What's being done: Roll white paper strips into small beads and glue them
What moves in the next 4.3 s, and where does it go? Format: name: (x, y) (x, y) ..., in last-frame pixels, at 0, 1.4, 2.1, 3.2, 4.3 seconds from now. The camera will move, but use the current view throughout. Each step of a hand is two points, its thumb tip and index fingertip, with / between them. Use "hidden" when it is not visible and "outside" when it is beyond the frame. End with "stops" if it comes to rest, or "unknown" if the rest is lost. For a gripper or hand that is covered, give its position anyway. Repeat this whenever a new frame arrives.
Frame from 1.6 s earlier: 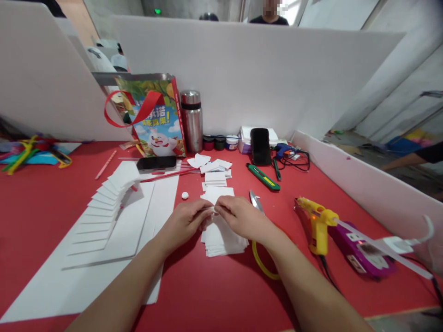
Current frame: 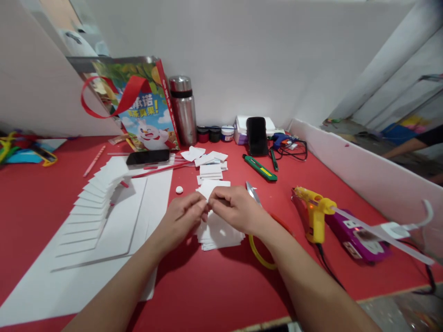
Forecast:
left hand: (183, 199)/(185, 215) (180, 195)/(188, 214) (182, 200)/(183, 212) (183, 202)/(192, 197) (187, 199)/(187, 206)

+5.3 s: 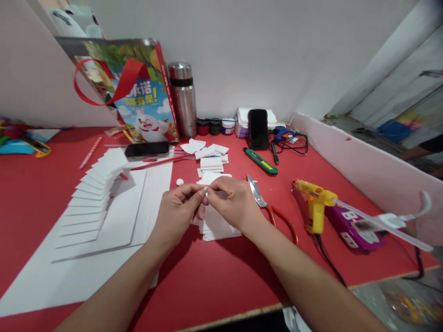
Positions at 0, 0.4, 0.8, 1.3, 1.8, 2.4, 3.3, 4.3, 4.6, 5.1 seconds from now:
white paper strip: (206, 193) (206, 193) (206, 190) (209, 187) (206, 186) (222, 207) (210, 190) (207, 186) (207, 191) (220, 205)
left hand: (188, 189)/(190, 194) (187, 189)/(188, 193) (185, 193)/(189, 192) (187, 190)/(192, 184) (186, 187)/(187, 182) (184, 186)/(183, 183) (185, 187)/(182, 183) (185, 189)/(187, 185) stops
right hand: (190, 190)/(189, 200) (192, 189)/(190, 198) (190, 189)/(188, 198) (193, 185)/(190, 195) (190, 187)/(187, 195) (195, 173)/(189, 188) (184, 187)/(190, 192) (188, 186)/(190, 190) (189, 192)/(189, 196) (190, 182)/(188, 189)

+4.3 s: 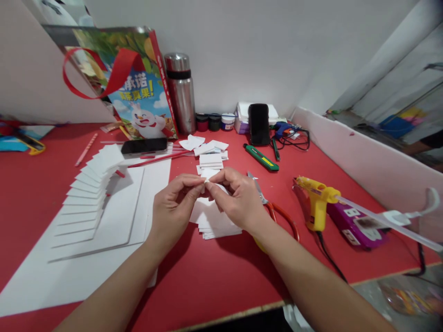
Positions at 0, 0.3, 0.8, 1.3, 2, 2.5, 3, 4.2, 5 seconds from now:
white paper strip: (207, 184) (207, 189) (221, 203) (211, 193) (205, 185) stops
right hand: (187, 183)/(190, 188) (188, 190)/(189, 194) (190, 179)/(187, 187) (186, 186)/(179, 183) (191, 189)/(184, 187) (187, 186)/(192, 199) (188, 185)/(190, 199) stops

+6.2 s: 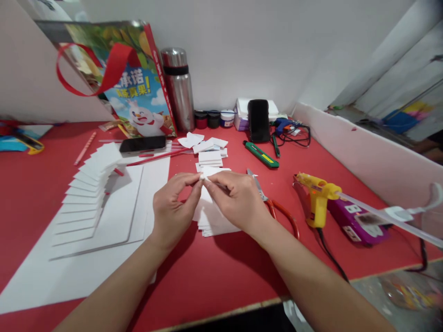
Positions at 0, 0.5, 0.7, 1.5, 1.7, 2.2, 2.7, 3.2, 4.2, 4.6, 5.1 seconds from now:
left hand: (182, 183)/(184, 177) (185, 185)/(190, 180) (185, 183)/(190, 178) (183, 182)/(186, 176) (183, 182)/(185, 175) (182, 183)/(185, 175) (182, 183)/(189, 176) (184, 182)/(187, 175) (185, 185)/(191, 173) (187, 186)/(189, 169) (185, 185)/(196, 173)

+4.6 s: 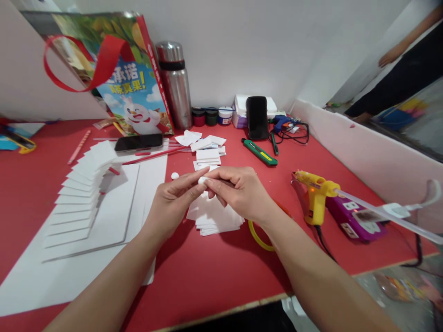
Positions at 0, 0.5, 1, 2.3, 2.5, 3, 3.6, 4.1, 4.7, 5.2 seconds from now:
left hand: (185, 184)/(187, 167) (182, 184)/(194, 171) (179, 180)/(189, 174) (183, 182)/(190, 173) (182, 181)/(189, 174) (176, 177)/(182, 172) (179, 178)/(183, 174) (179, 179)/(183, 171) (183, 184)/(184, 176) (184, 185)/(186, 182)
right hand: (187, 179)/(186, 191) (185, 179)/(187, 191) (184, 178)/(186, 187) (187, 179)/(188, 193) (186, 178)/(187, 190) (186, 170)/(178, 182) (183, 180)/(180, 188) (186, 181)/(189, 194) (188, 182)/(190, 192) (186, 185)/(190, 195)

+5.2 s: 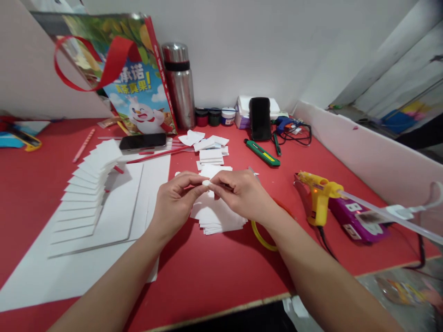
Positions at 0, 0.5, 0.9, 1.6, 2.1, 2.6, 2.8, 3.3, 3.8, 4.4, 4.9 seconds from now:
left hand: (188, 184)/(190, 181) (186, 179)/(186, 175) (187, 180)/(187, 176) (186, 178)/(184, 172) (186, 181)/(184, 173) (189, 188)/(189, 185) (189, 189)/(189, 186) (188, 185)/(197, 175) (182, 183)/(195, 175) (186, 184)/(197, 176) (188, 181)/(192, 176)
right hand: (191, 184)/(194, 194) (197, 165)/(190, 182) (190, 179)/(185, 184) (191, 180)/(189, 184) (191, 182)/(189, 189) (194, 187)/(191, 194) (195, 188)/(191, 199) (189, 182)/(191, 191) (194, 169)/(192, 183) (190, 181)/(192, 194) (194, 183)/(189, 187)

